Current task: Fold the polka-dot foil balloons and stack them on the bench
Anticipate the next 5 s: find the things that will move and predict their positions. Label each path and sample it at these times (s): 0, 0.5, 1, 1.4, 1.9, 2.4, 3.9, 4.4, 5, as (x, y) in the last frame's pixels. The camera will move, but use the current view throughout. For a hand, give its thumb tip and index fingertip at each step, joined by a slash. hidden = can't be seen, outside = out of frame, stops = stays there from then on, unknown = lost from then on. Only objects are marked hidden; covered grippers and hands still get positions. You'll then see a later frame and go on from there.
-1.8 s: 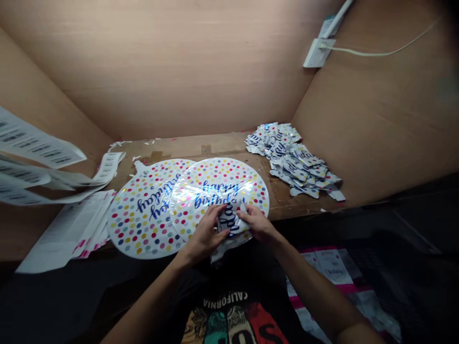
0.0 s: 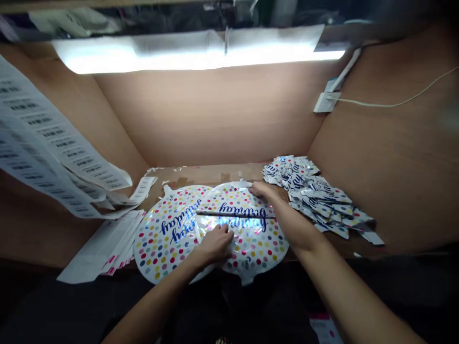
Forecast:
polka-dot foil birthday balloon: (235, 202) (244, 199) (261, 232) (261, 234) (248, 233) (254, 233) (254, 260) (268, 225) (324, 201)
polka-dot foil birthday balloon: (247, 248) (247, 248) (247, 248) (247, 248) (247, 248) (247, 248) (247, 248) (247, 248) (244, 219)
left hand: (234, 250)/(234, 239) (230, 211)/(227, 200) (240, 209)/(230, 203) (246, 218)/(244, 217) (222, 253)/(227, 255) (246, 228)/(242, 221) (245, 259)/(247, 256) (248, 250)/(248, 230) (240, 249)/(235, 255)

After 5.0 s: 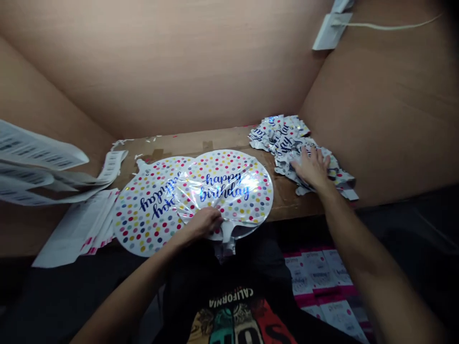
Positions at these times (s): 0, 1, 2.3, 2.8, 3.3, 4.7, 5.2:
polka-dot foil birthday balloon: (224, 189) (224, 169) (235, 199) (228, 206) (236, 212) (240, 213) (313, 166)
polka-dot foil birthday balloon: hidden (225, 168) (225, 168) (225, 168) (225, 168) (225, 168) (221, 189)
left hand: (222, 218)/(216, 224) (207, 178)/(202, 170) (209, 212)/(213, 214) (208, 200)/(202, 199) (231, 207)/(228, 211) (230, 222)/(230, 205) (222, 223)/(217, 226)
right hand: (287, 165)/(295, 153) (246, 162)/(254, 164) (264, 199)/(257, 201) (256, 198)/(259, 201) (247, 208)/(245, 203) (245, 198)/(243, 196) (297, 163)/(301, 153)

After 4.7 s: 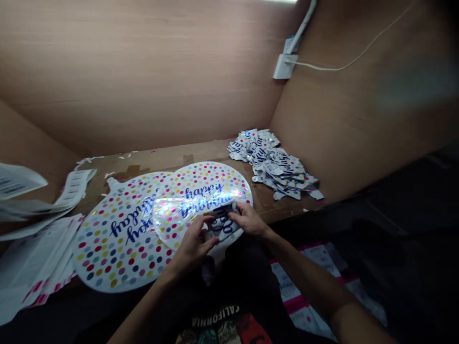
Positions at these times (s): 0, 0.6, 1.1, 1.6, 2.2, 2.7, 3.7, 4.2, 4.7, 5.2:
polka-dot foil birthday balloon: (224, 224) (288, 174) hidden hidden hidden hidden hidden hidden hidden hidden
polka-dot foil birthday balloon: (203, 196) (206, 203) (206, 205) (206, 182) (220, 196) (226, 219) (214, 214) (219, 215) (215, 228) (212, 238)
left hand: (217, 235)/(216, 218) (209, 238)/(204, 243) (209, 226)/(208, 224) (195, 197)/(189, 189) (192, 195)/(182, 191) (216, 210)/(212, 207) (185, 218)/(182, 227) (217, 210)/(213, 210) (208, 221)/(207, 223) (210, 232)/(209, 227)
right hand: (229, 209)/(227, 207) (274, 172)/(276, 163) (221, 196)/(226, 197) (226, 172)/(233, 172) (263, 190)/(267, 192) (265, 205)/(270, 201) (243, 209)/(246, 211) (247, 200)/(251, 197) (227, 214)/(227, 211) (222, 226)/(216, 220)

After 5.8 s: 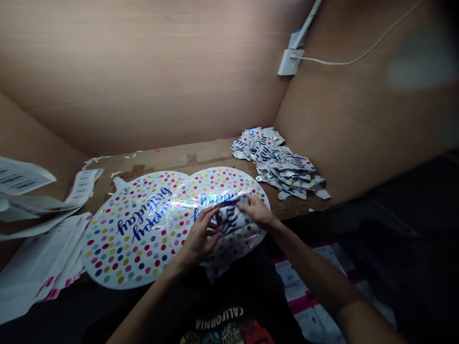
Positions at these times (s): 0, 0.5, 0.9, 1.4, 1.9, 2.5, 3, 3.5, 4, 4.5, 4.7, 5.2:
polka-dot foil birthday balloon: (232, 216) (292, 172) hidden hidden hidden hidden hidden hidden hidden hidden hidden hidden
polka-dot foil birthday balloon: (217, 196) (217, 196) (203, 202) (191, 208) (204, 185) (222, 202) (223, 201) (212, 211) (220, 214) (221, 233) (225, 243) (221, 245)
left hand: (218, 231)/(221, 210) (216, 236)/(220, 216) (210, 222)/(206, 229) (207, 227)/(203, 230) (195, 196)/(192, 187) (196, 190)/(185, 188) (206, 200)/(208, 202) (183, 232)/(183, 237) (218, 210)/(216, 210) (212, 224)/(208, 224) (207, 220)/(213, 222) (208, 236)/(213, 239)
right hand: (241, 196)/(241, 196) (282, 167)/(285, 161) (240, 213)/(235, 197) (227, 214)/(233, 218) (221, 170)/(228, 173) (266, 198)/(272, 199) (255, 187)/(254, 169) (246, 211)/(247, 214) (251, 198)/(256, 196) (231, 211)/(232, 211) (235, 210)/(233, 214) unknown

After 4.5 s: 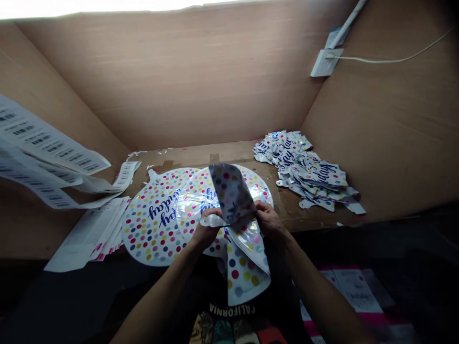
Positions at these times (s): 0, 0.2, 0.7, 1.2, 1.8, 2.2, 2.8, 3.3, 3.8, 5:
polka-dot foil birthday balloon: (239, 229) (242, 240) (239, 241) (310, 167) (311, 171) stops
polka-dot foil birthday balloon: (204, 199) (204, 199) (204, 199) (204, 199) (222, 202) (224, 208) (227, 182) (231, 206) (231, 191) (242, 212)
left hand: (231, 220)/(226, 220) (226, 216)/(231, 219) (226, 231)/(230, 235) (228, 238)/(230, 231) (223, 221)/(217, 230) (220, 214)/(218, 220) (208, 195)/(196, 177) (193, 206)/(195, 213) (221, 199)/(217, 187) (209, 232)/(213, 232)

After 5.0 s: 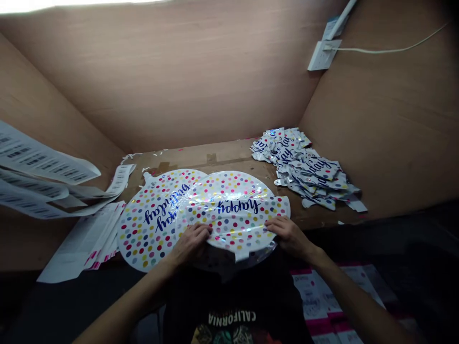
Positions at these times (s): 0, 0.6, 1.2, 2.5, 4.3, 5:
polka-dot foil birthday balloon: (239, 214) (240, 218) (245, 247) (317, 166) (314, 170) (314, 170)
polka-dot foil birthday balloon: (225, 236) (225, 236) (225, 236) (225, 236) (223, 188) (242, 216)
left hand: (207, 235)/(211, 235) (241, 216)/(240, 215) (222, 216)/(227, 216) (222, 251)/(228, 239) (212, 198)/(210, 189) (224, 194)/(216, 185)
right hand: (273, 231)/(266, 232) (278, 212)/(283, 209) (253, 214)/(254, 219) (321, 154)/(324, 150) (241, 173)/(251, 174) (291, 214)/(297, 217)

